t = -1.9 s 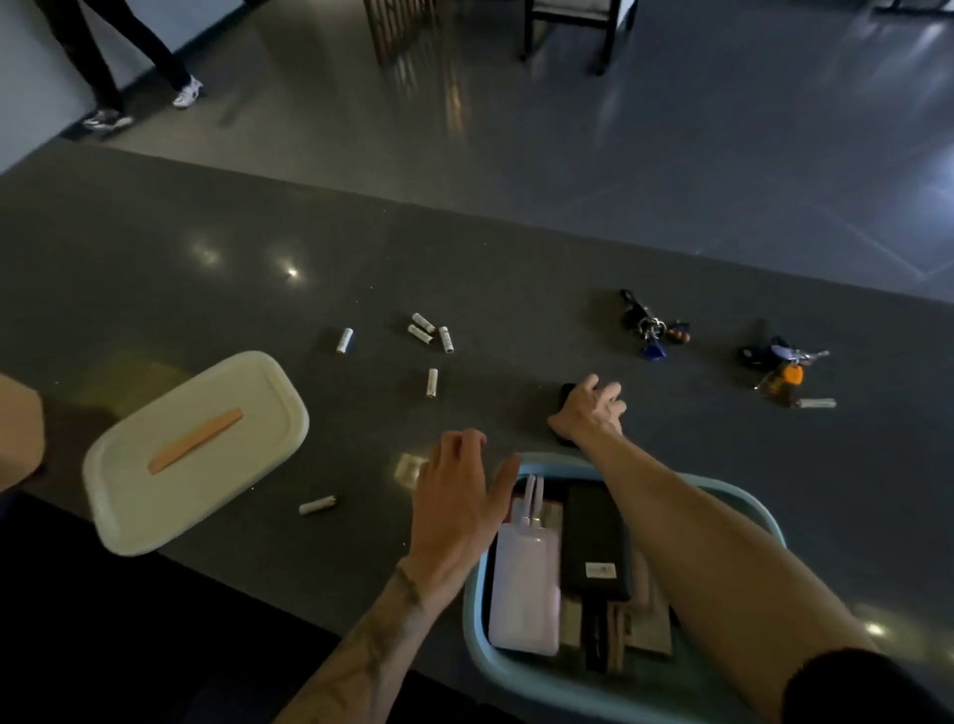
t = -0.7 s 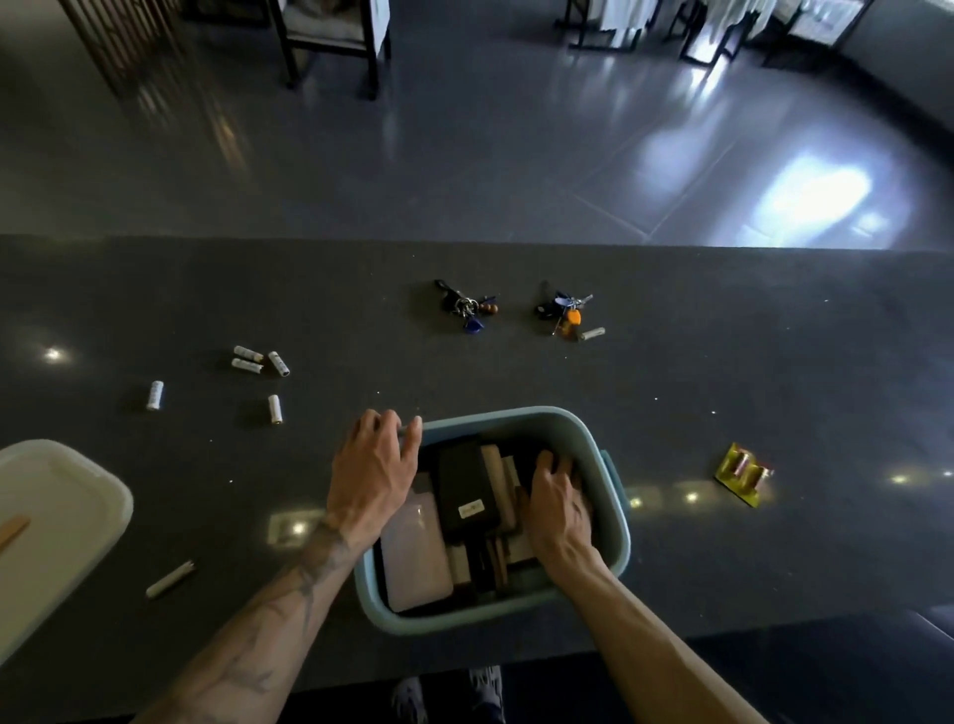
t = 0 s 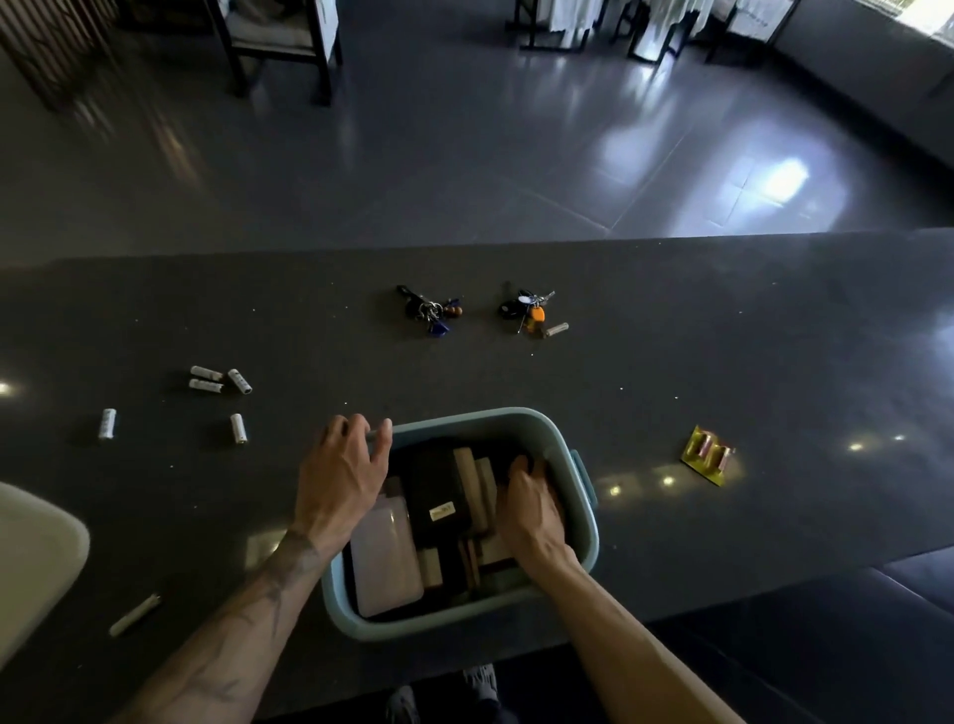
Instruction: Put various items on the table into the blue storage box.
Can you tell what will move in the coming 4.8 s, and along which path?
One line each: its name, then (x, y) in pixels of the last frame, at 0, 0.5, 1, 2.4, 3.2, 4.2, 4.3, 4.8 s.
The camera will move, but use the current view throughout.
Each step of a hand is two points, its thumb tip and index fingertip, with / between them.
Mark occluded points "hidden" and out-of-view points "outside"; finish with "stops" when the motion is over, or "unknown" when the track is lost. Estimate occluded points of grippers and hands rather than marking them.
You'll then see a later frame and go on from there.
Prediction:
small black case: (514, 466) (526, 496) stops
yellow and red battery pack: (708, 454) (708, 454) (684, 442) (526, 448) (494, 480) (502, 476) stops
key bunch with orange fob: (528, 309) (528, 309) (528, 309) (528, 309) (528, 309) (528, 309) (527, 306) (510, 318)
left hand: (389, 426)/(371, 437) (386, 474)/(371, 435) (387, 443)/(382, 438) (392, 447)/(372, 436) (385, 430)/(372, 438) (431, 309)/(424, 306) (430, 309)/(424, 309) (404, 297)/(403, 304)
right hand: (515, 481)/(508, 478) (674, 438)/(697, 423) (674, 456)/(684, 440) (517, 476)/(515, 450) (499, 461)/(485, 448) (529, 333)/(528, 320) (528, 322)/(526, 309) (527, 319)/(518, 316)

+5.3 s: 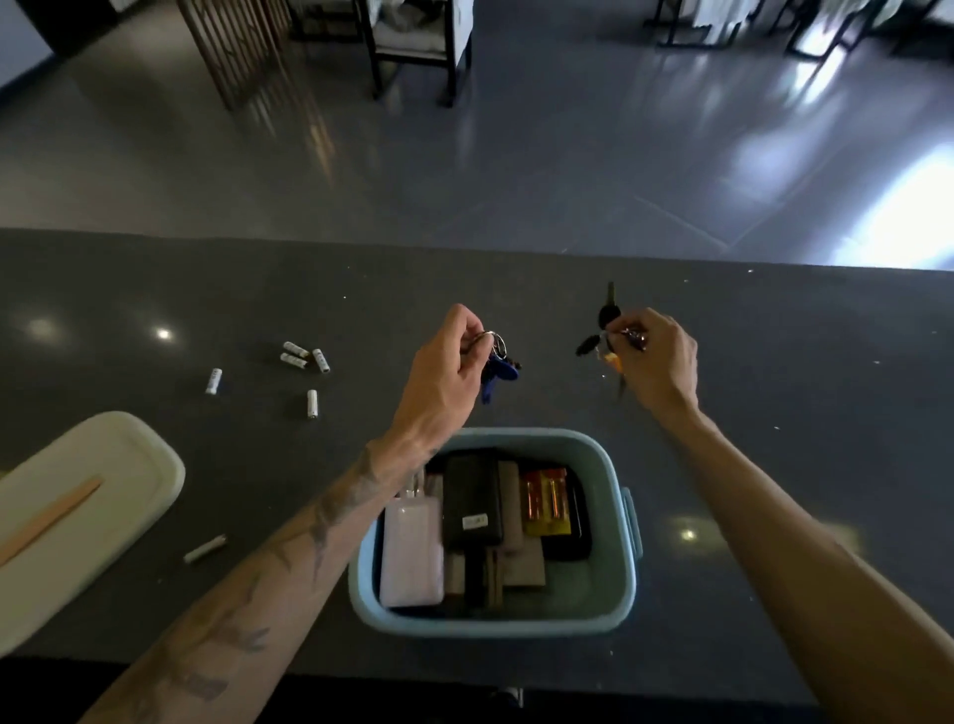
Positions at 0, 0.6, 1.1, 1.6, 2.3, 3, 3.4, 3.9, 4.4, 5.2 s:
key bunch with blue fob: (496, 364) (546, 602) (518, 587) hidden hidden hidden hidden hidden hidden hidden
key bunch with orange fob: (611, 337) (625, 486) (579, 522) (555, 528) hidden hidden hidden hidden hidden hidden
white battery: (204, 549) (204, 549) (204, 549) (204, 549) (204, 549) (211, 530) hidden hidden hidden (268, 416)
white battery: (213, 381) (213, 381) (213, 381) (213, 381) (213, 381) (213, 381) (213, 381) (216, 373) (226, 371) (257, 399)
white battery: (313, 403) (313, 403) (313, 403) (313, 403) (313, 403) (313, 403) (310, 407) hidden hidden (323, 366)
left hand: (486, 339)/(482, 342) (547, 554)/(539, 550) (525, 562)/(525, 549) (462, 562)/(464, 550) (431, 525)/(421, 500) (225, 541)/(210, 514) (218, 507)/(213, 503) (235, 381)/(225, 382) (228, 374)/(214, 367) (259, 396)/(258, 401)
right hand: (616, 337)/(611, 326) (630, 504)/(628, 490) (577, 535)/(568, 527) (562, 537)/(560, 518) (474, 508)/(481, 486) (280, 432)/(290, 407) (285, 417)/(297, 395) (321, 364)/(321, 353) (315, 358)/(319, 350) (317, 368)/(321, 373)

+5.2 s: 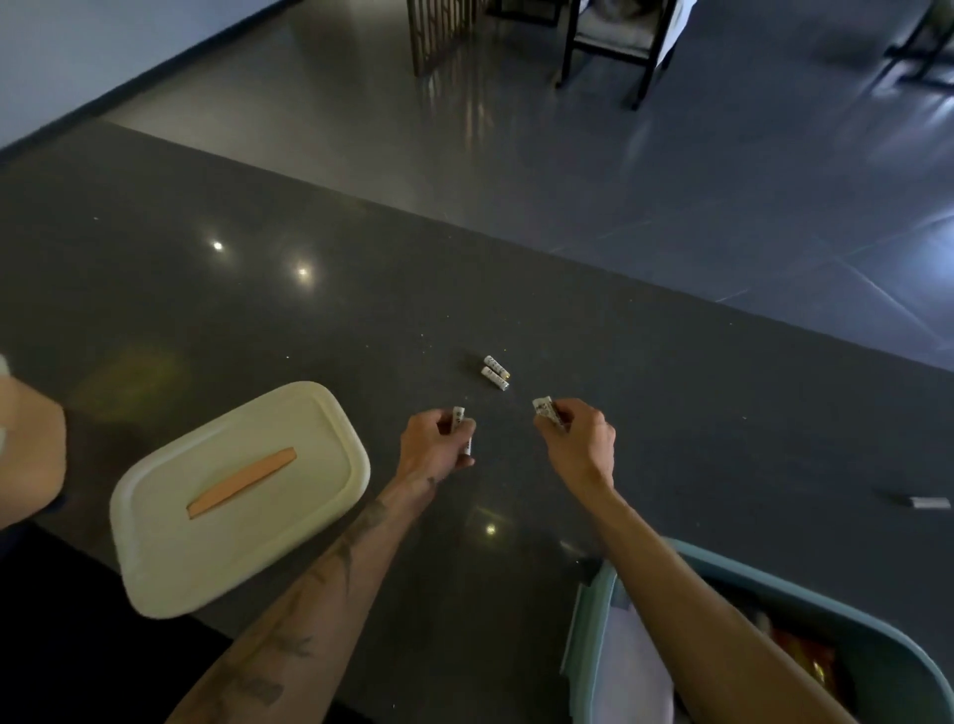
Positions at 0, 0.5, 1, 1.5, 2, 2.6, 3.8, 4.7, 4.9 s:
white battery: (467, 442) (683, 559) hidden hidden hidden hidden hidden hidden hidden
white battery: (458, 418) (676, 525) (663, 587) hidden hidden hidden hidden hidden hidden
white battery: (541, 408) (756, 566) (726, 609) hidden hidden hidden hidden hidden hidden
white battery: (552, 412) (773, 575) (735, 609) hidden hidden hidden hidden hidden hidden
white battery: (496, 366) (496, 366) (496, 366) (496, 366) (496, 366) (527, 379) (664, 470) (800, 692) hidden
white battery: (495, 378) (495, 378) (495, 378) (495, 378) (495, 378) (524, 383) (657, 472) (787, 697) hidden
white battery: (930, 503) (930, 503) (930, 503) (930, 503) (930, 503) (930, 503) (897, 546) hidden hidden
left hand: (470, 422)/(468, 428) (705, 551)/(692, 544) (695, 616)/(678, 612) (703, 584)/(689, 572) (537, 405)/(514, 392) (540, 392)/(531, 379) (684, 492)/(679, 466) outside/(832, 689) (815, 708)/(836, 682)
right hand: (544, 414)/(544, 419) (769, 580)/(766, 585) (740, 617)/(738, 637) (783, 596)/(780, 577) (765, 482)/(772, 467) (824, 487)/(825, 474) (910, 553)/(904, 554) (839, 705)/(827, 685) (848, 711)/(836, 683)

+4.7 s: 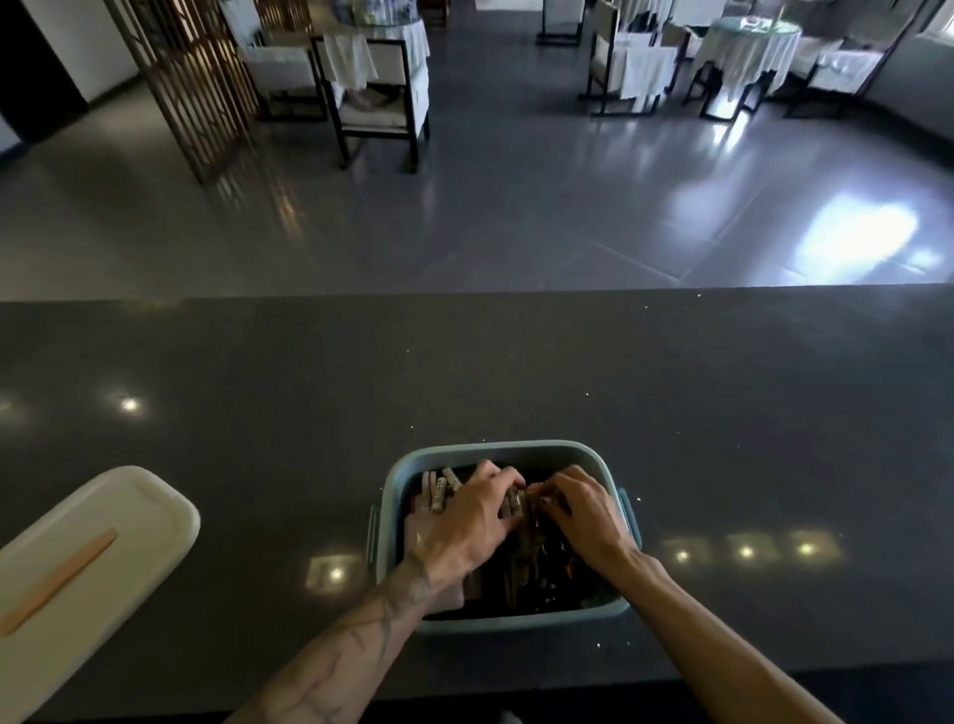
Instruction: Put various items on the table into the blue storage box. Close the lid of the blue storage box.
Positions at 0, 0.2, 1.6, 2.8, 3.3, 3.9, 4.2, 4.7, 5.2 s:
cream lid with orange handle: (67, 579) (67, 579) (67, 579) (234, 493) (491, 506) (505, 525) stops
left hand: (530, 514)/(529, 487) (531, 506)/(539, 485) outside (123, 545)/(73, 529) (421, 534)/(396, 508) (432, 540)/(413, 509) (422, 529)/(371, 500) (417, 526)/(374, 505) (421, 533)/(384, 509)
right hand: (544, 498)/(540, 491) (551, 499)/(544, 488) (91, 527)/(127, 470) (276, 465)/(322, 417) (566, 500)/(602, 469) (582, 527)/(611, 499) (593, 513)/(634, 478) (596, 501)/(619, 492) (598, 506)/(624, 482)

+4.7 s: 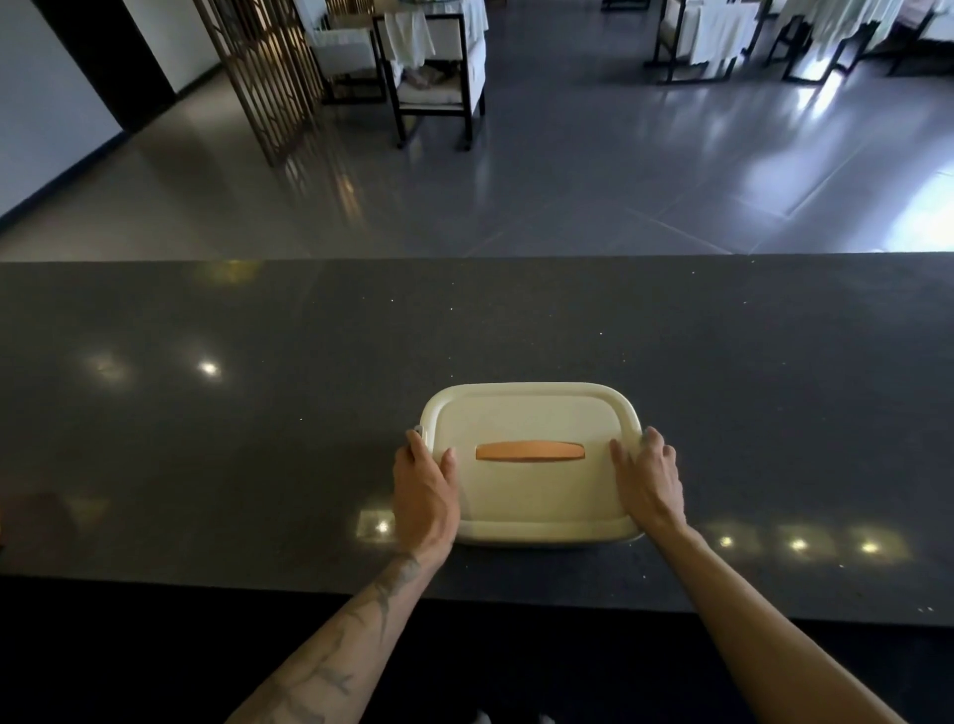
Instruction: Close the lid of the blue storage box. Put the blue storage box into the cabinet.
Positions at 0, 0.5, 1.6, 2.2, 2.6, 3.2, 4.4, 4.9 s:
cream lid with orange handle: (531, 460) (529, 460) (533, 464) (750, 512) outside outside hidden hidden
left hand: (449, 449)/(412, 431) (453, 457)/(421, 435) (490, 455)/(455, 424) (710, 483)/(670, 430) outside outside unknown
right hand: (618, 440)/(642, 436) (619, 444)/(648, 425) (582, 449)/(629, 422) (824, 527)/(903, 523) outside unknown

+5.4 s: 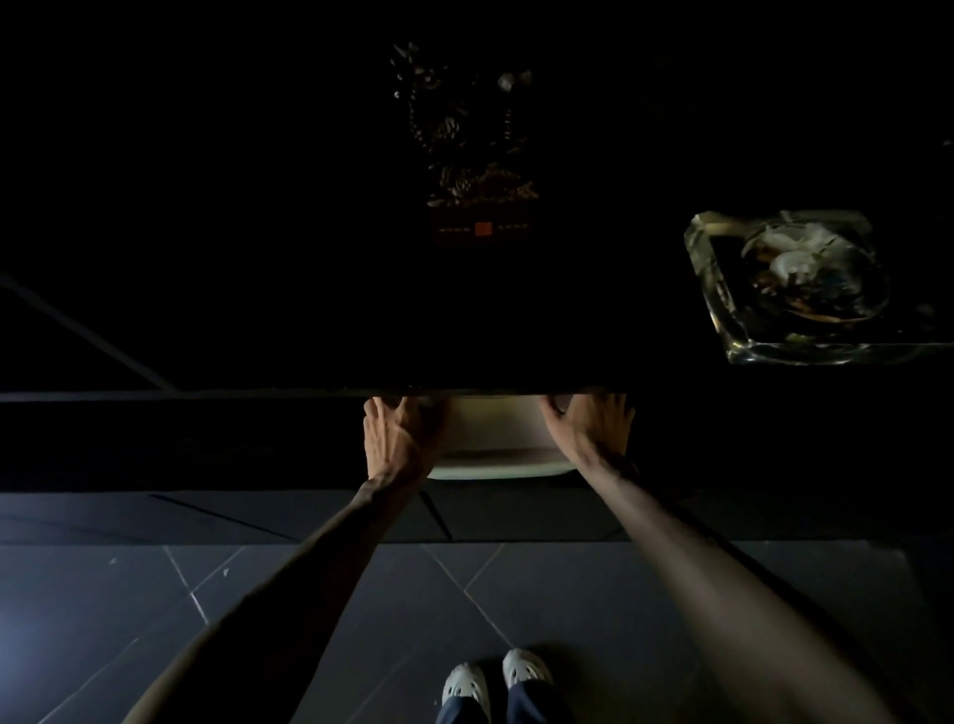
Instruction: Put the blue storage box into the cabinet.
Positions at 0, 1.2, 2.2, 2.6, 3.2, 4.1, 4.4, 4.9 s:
cream lid with orange handle: (496, 427) (487, 405) (487, 405) (487, 405) (487, 405) (494, 410) (497, 409) (541, 577)
blue storage box: hidden (485, 474) (485, 474) (485, 474) (485, 474) (494, 470) (496, 477) (414, 510)
black cabinet door: (544, 515) (544, 515) (533, 549) (583, 590) (627, 657) (667, 638) stops
left hand: (452, 407)/(422, 397) (357, 521)/(351, 481) (367, 556)/(363, 510) (363, 597)/(366, 543) (383, 587)/(386, 529) (434, 408)/(404, 371) (441, 402)/(408, 374) (480, 576)/(444, 522)
right hand: (542, 389)/(584, 370) (407, 535)/(438, 495) (414, 592)/(448, 560) (463, 719)/(500, 689) outside (547, 389)/(590, 355) (544, 395)/(586, 363) (613, 577)/(664, 537)

